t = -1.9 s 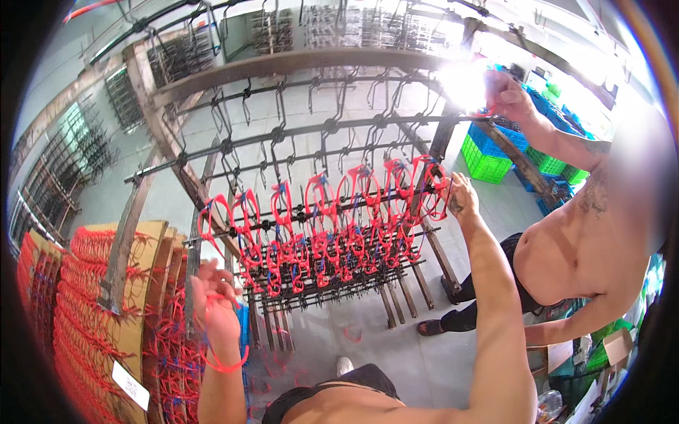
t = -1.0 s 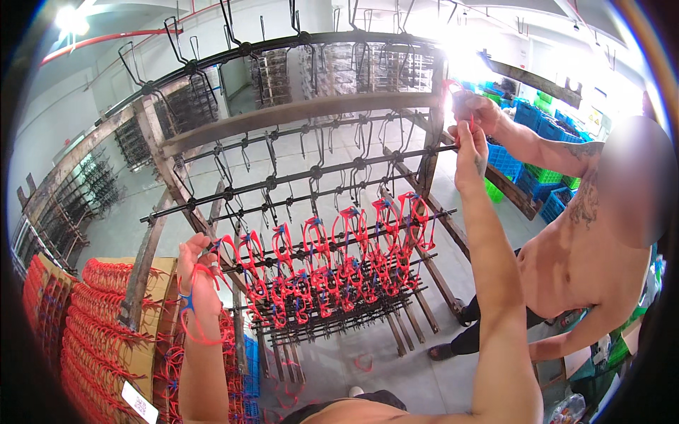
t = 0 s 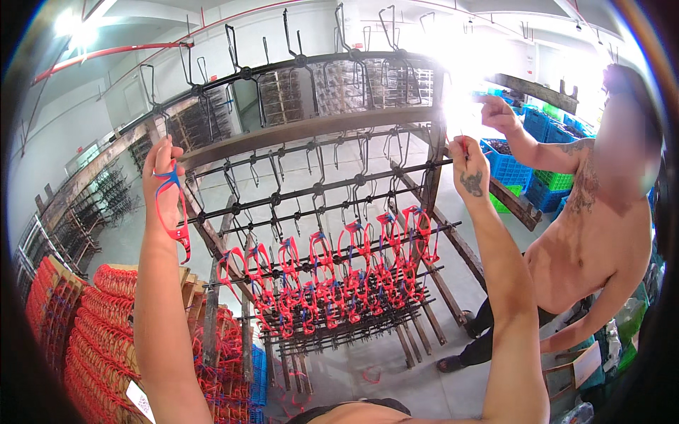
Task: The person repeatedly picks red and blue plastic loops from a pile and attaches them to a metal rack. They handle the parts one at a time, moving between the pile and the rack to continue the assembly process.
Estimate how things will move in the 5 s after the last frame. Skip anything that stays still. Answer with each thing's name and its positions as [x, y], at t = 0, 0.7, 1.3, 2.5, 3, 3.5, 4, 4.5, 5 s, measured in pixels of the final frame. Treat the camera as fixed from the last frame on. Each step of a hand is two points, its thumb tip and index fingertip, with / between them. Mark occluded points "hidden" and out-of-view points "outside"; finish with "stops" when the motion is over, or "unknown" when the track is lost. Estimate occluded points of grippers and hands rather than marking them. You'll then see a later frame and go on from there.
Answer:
black metal rod with hooks: [318, 189] [318, 189] [310, 180] [363, 361] [343, 361] [321, 368] stops
red and blue plastic glasses frame: [172, 196] [190, 274] [173, 252] [271, 412] [278, 402] outside outside outside [236, 412]
red and blue plastic glasses frame: hidden [450, 273] [478, 202] [453, 338] [417, 396] outside [280, 382] [280, 365] [280, 363]
left hand: [166, 140]/[173, 138] [175, 228]/[182, 225] [170, 205]/[182, 200] [269, 379]/[275, 377] [267, 372]/[280, 371] [251, 409]/[267, 408] [229, 417]/[235, 414] outside outside
right hand: [454, 143]/[458, 141] [416, 261]/[409, 242] [473, 162]/[462, 163] [453, 323]/[448, 321] [397, 397]/[394, 395] outside [293, 390]/[292, 372] [283, 364]/[286, 358] [281, 368]/[290, 359]

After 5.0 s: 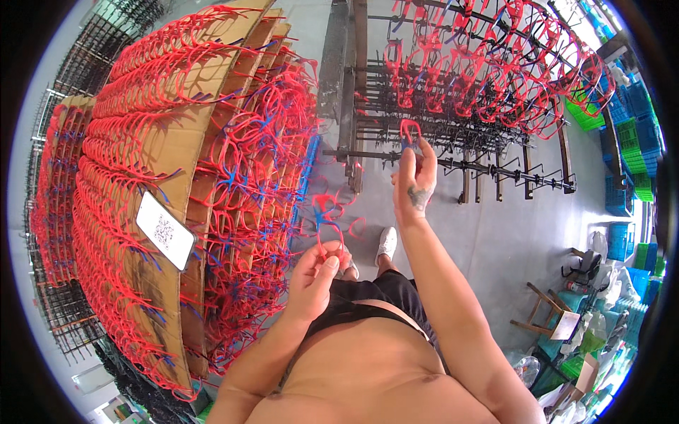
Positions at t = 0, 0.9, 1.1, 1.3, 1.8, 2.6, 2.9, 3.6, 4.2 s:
red and blue plastic glasses frame: [324, 220] [478, 173] [448, 161] [444, 158] [449, 153] stops
red and blue plastic glasses frame: hidden hidden hidden hidden hidden hidden [299, 76] [384, 235] [392, 261]
left hand: [334, 261]/[340, 246] [384, 154]/[384, 153] [397, 136]/[399, 146] [401, 140]/[402, 145] [413, 192]/[409, 189] [253, 138]/[275, 150] [247, 123]/[274, 126] [255, 130]/[265, 129] [255, 146]/[257, 142]
right hand: [408, 151]/[417, 141] [470, 195]/[479, 168] [457, 163]/[456, 148] [453, 159]/[449, 147] [452, 162]/[457, 148] [302, 73]/[293, 76] [319, 80]/[313, 75] [397, 243]/[385, 219] [431, 274]/[407, 258]

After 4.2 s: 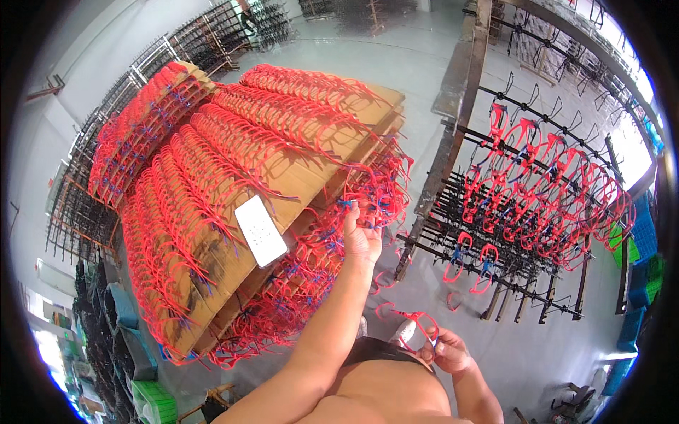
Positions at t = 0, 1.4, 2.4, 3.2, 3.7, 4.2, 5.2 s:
red and blue plastic glasses frame: [417, 329] [508, 277] stops
red and blue plastic glasses frame: [363, 207] [348, 311] [393, 305] [457, 365] [539, 299] [532, 290] [528, 292]
red and blue plastic glasses frame: [363, 207] [347, 311] [389, 308] [349, 324] [380, 326] [386, 322] [334, 341]
red and blue plastic glasses frame: [363, 207] [347, 311] [389, 308] [349, 324] [380, 322] [387, 317] [334, 341]
left hand: [355, 209]/[357, 206] [344, 296]/[345, 301] [385, 331]/[390, 314] [336, 296]/[360, 307] [375, 304]/[395, 312] [377, 298]/[397, 308] [338, 350]/[342, 348]
right hand: [441, 347]/[429, 330] [513, 279]/[511, 272] [466, 318]/[476, 306] [479, 384]/[463, 363] [542, 305]/[545, 293] [537, 295]/[536, 287] [537, 295]/[535, 290]

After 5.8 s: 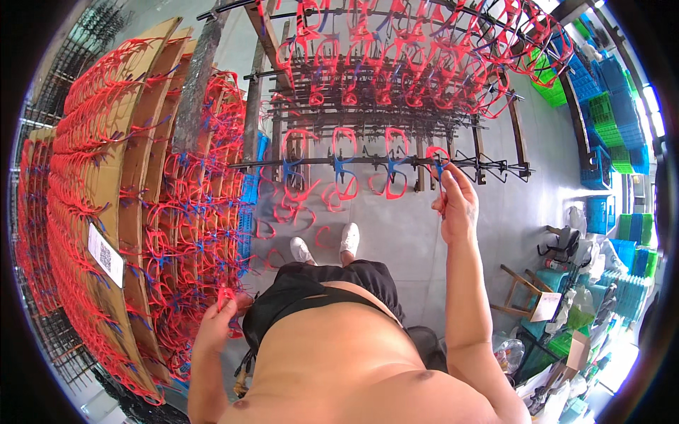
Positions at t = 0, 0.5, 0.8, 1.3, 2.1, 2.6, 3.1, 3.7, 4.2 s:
red and blue plastic glasses frame: [226, 300] [241, 251] [259, 256] [273, 277] [358, 281] [471, 168] [469, 167] [467, 160] [467, 157]
red and blue plastic glasses frame: [226, 300] [240, 248] [261, 250] [277, 270] [332, 239] [349, 253] [346, 270] [365, 265] [372, 265]
left hand: [234, 302]/[243, 297] [237, 235]/[258, 235] [232, 234]/[264, 237] [233, 261]/[256, 267] [317, 253]/[347, 244] [314, 247]/[357, 235] [303, 251]/[359, 249] [332, 266]/[362, 243] [342, 273]/[370, 251]
right hand: [447, 173]/[444, 163] [444, 168]/[439, 161] [443, 166]/[438, 158] [440, 165]/[438, 157] [379, 319]/[377, 272] [480, 176]/[477, 159] [480, 173]/[474, 159] [474, 167]/[472, 155] [472, 165]/[467, 156]

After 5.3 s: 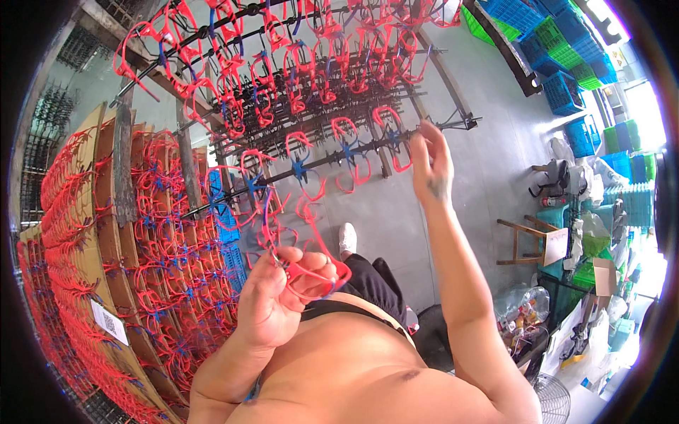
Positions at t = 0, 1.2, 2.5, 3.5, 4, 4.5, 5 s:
black metal rod with hooks: [332, 158] [332, 158] [332, 158] [332, 158] [332, 158] [331, 164] [274, 180]
red and blue plastic glasses frame: [306, 267] [436, 132] hidden [429, 132] [429, 132] [429, 132] hidden
red and blue plastic glasses frame: hidden hidden [122, 293] [462, 125] [454, 121] [453, 142] hidden
red and blue plastic glasses frame: hidden hidden hidden [140, 297] [194, 274] [247, 288] [239, 333]
left hand: [276, 272]/[295, 251] [387, 223]/[379, 210] [123, 341]/[110, 333] [100, 329]/[109, 314] [165, 322]/[162, 286] [241, 338]/[232, 311] [224, 352]/[238, 335]
right hand: [407, 145]/[411, 133] [441, 126]/[436, 118] [120, 307]/[117, 270] [470, 118]/[463, 115] [464, 119]/[458, 113] [484, 124]/[457, 145] [306, 304]/[295, 276]

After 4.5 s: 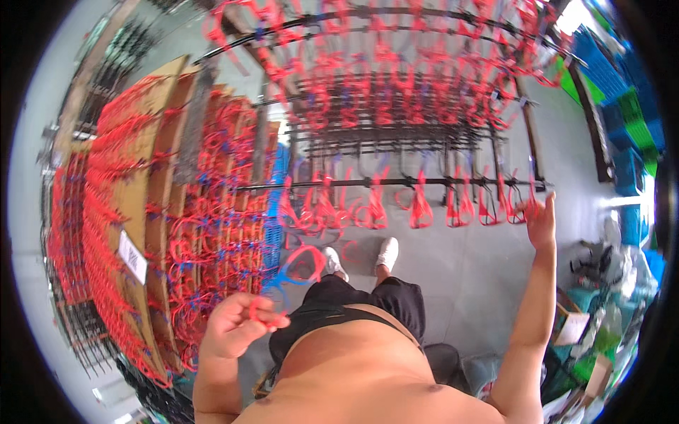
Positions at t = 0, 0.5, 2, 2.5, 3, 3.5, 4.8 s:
black metal rod with hooks: [398, 182] [358, 182] stops
red and blue plastic glasses frame: [283, 281] [263, 318] [294, 168] [271, 183] stops
red and blue plastic glasses frame: hidden hidden [136, 280] [298, 218] [329, 181] [335, 165] [329, 180]
red and blue plastic glasses frame: hidden hidden hidden hidden [114, 200] [118, 251] [371, 177]
left hand: [260, 324]/[261, 298] [239, 329]/[258, 319] [115, 296]/[124, 291] [114, 213]/[111, 203] [108, 195]/[111, 198] [115, 271]/[116, 259] [74, 272]/[78, 262]
right hand: [551, 191]/[520, 203] [333, 316]/[331, 286] [295, 173]/[293, 181] [270, 250]/[273, 227] [328, 174]/[325, 186] [330, 174]/[341, 167] [379, 179]/[369, 185]

